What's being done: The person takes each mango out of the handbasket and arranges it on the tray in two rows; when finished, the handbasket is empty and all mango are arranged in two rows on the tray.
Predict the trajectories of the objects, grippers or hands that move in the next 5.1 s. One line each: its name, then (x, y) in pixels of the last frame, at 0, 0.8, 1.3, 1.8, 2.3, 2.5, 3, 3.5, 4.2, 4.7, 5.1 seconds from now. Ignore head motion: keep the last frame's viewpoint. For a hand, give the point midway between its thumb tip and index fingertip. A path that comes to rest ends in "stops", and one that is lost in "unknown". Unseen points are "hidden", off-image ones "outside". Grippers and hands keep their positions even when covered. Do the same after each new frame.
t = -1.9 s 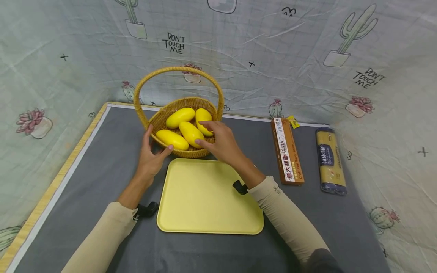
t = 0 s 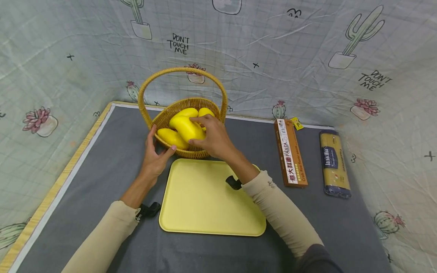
yellow mango: (188, 130) (188, 160) (188, 171) stops
yellow mango: (173, 139) (173, 139) (173, 139) (173, 139) (173, 139) (173, 139) (173, 139) (173, 139) (175, 134) (178, 128) (186, 130)
right hand: (188, 130) (188, 162) (188, 172) (185, 172) (184, 164) (184, 153) (179, 136) (172, 134) (173, 132) (177, 127) (186, 130)

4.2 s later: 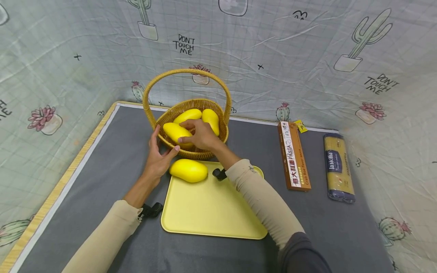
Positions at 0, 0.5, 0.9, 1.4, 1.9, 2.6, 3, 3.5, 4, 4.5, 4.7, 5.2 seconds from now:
yellow mango: (178, 134) (182, 128) (190, 129) (209, 143) (227, 158) (232, 173) stops
right hand: (177, 132) (181, 127) (190, 130) (210, 145) (229, 160) (232, 174) (231, 171) (221, 147) (207, 128) (200, 120) stops

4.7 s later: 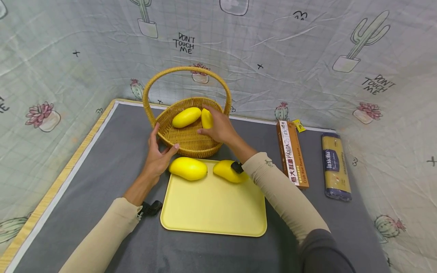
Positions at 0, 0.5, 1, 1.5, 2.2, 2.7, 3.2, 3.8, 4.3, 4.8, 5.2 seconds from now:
yellow mango: (208, 120) (207, 120) (202, 133) (200, 135) (194, 130) (193, 138) (194, 159) (184, 188) (182, 196) (182, 196) (185, 193)
right hand: (198, 117) (199, 117) (196, 127) (197, 134) (193, 130) (192, 138) (192, 159) (183, 189) (181, 199) (179, 197) (180, 173)

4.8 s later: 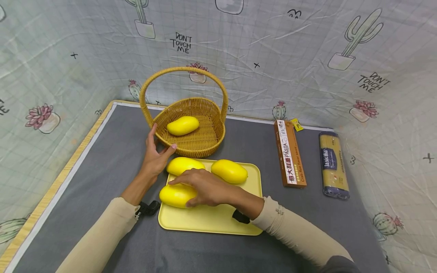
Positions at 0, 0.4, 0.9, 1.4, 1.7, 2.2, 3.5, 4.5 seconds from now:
right hand: (176, 196) (177, 172) (183, 143) (182, 125) (181, 123) (177, 124) (179, 131) (175, 131)

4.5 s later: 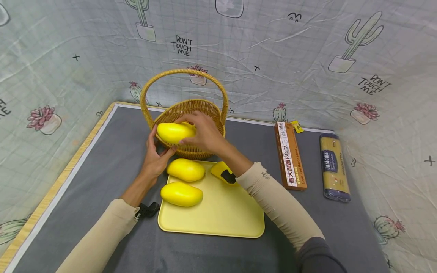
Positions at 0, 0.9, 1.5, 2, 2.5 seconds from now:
yellow mango: (177, 133) (192, 150) (207, 166) (221, 178) (228, 193)
right hand: (175, 133) (190, 151) (206, 169) (220, 182) (226, 196)

